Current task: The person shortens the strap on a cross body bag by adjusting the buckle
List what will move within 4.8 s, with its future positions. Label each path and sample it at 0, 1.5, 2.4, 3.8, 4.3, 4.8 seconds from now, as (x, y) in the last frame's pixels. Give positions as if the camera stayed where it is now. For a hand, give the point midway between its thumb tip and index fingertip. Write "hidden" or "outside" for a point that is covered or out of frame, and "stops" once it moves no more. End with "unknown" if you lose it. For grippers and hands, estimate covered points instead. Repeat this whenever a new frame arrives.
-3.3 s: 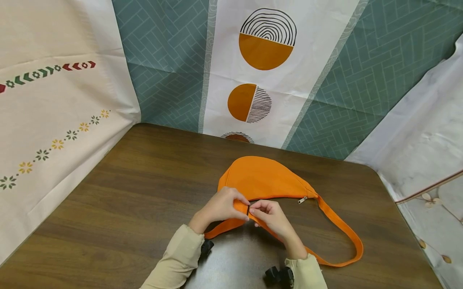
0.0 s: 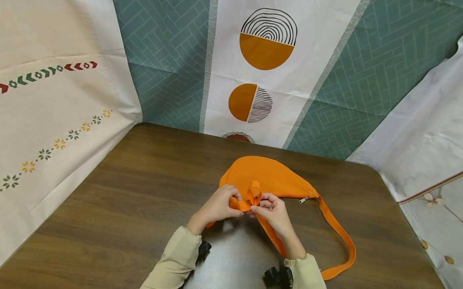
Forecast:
left hand: (240, 210) (232, 206) (233, 210) (234, 205) (225, 203) (223, 203)

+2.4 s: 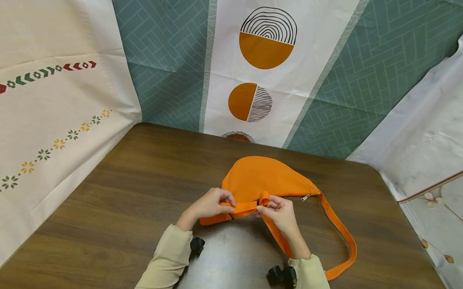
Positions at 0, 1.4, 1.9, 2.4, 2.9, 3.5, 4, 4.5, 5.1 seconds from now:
left hand: (233, 210) (234, 205) (225, 202) (223, 203) (225, 201) (244, 204) (254, 205) (254, 208) (252, 209)

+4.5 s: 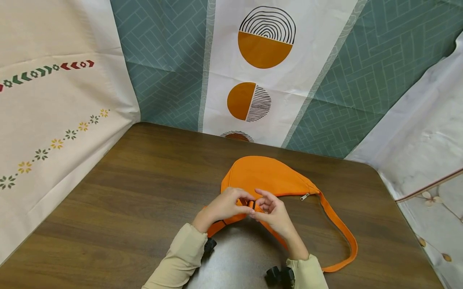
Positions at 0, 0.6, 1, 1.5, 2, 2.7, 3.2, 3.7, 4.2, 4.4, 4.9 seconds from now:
left hand: (253, 207) (251, 208) (252, 210) (251, 208) (248, 206) (253, 214) (249, 211) (248, 211) (253, 217) (254, 216) (250, 213)
right hand: (252, 202) (258, 208) (257, 208) (255, 207) (260, 211) (253, 212) (260, 212) (262, 214) (254, 215) (254, 214) (262, 215)

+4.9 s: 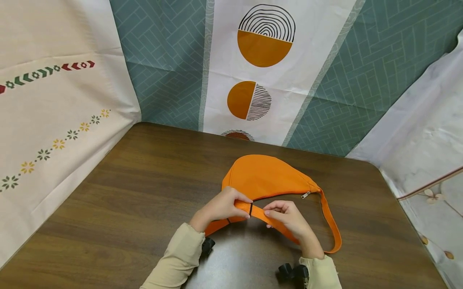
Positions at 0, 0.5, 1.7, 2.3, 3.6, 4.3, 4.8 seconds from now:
right hand: (262, 214) (262, 215) (258, 212) (262, 215) (251, 213) (249, 213) (253, 210)

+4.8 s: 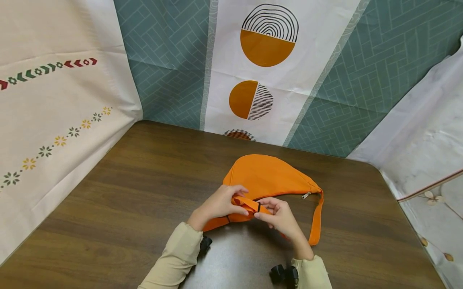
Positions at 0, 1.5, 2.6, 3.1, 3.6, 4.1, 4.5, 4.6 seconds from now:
left hand: (247, 204) (234, 203) (218, 200) (237, 204) (250, 207) (252, 208) (249, 200) (248, 199)
right hand: (254, 210) (260, 205) (266, 198) (263, 198) stops

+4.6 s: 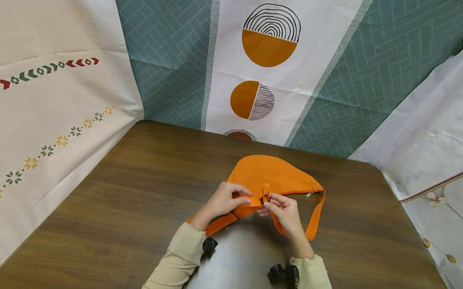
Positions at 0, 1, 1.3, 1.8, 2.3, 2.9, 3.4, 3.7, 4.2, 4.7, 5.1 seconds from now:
left hand: (249, 199) (228, 194) (233, 196) (255, 203) (255, 206) (256, 206) (258, 208) (255, 206) (255, 205) (259, 208) (258, 208)

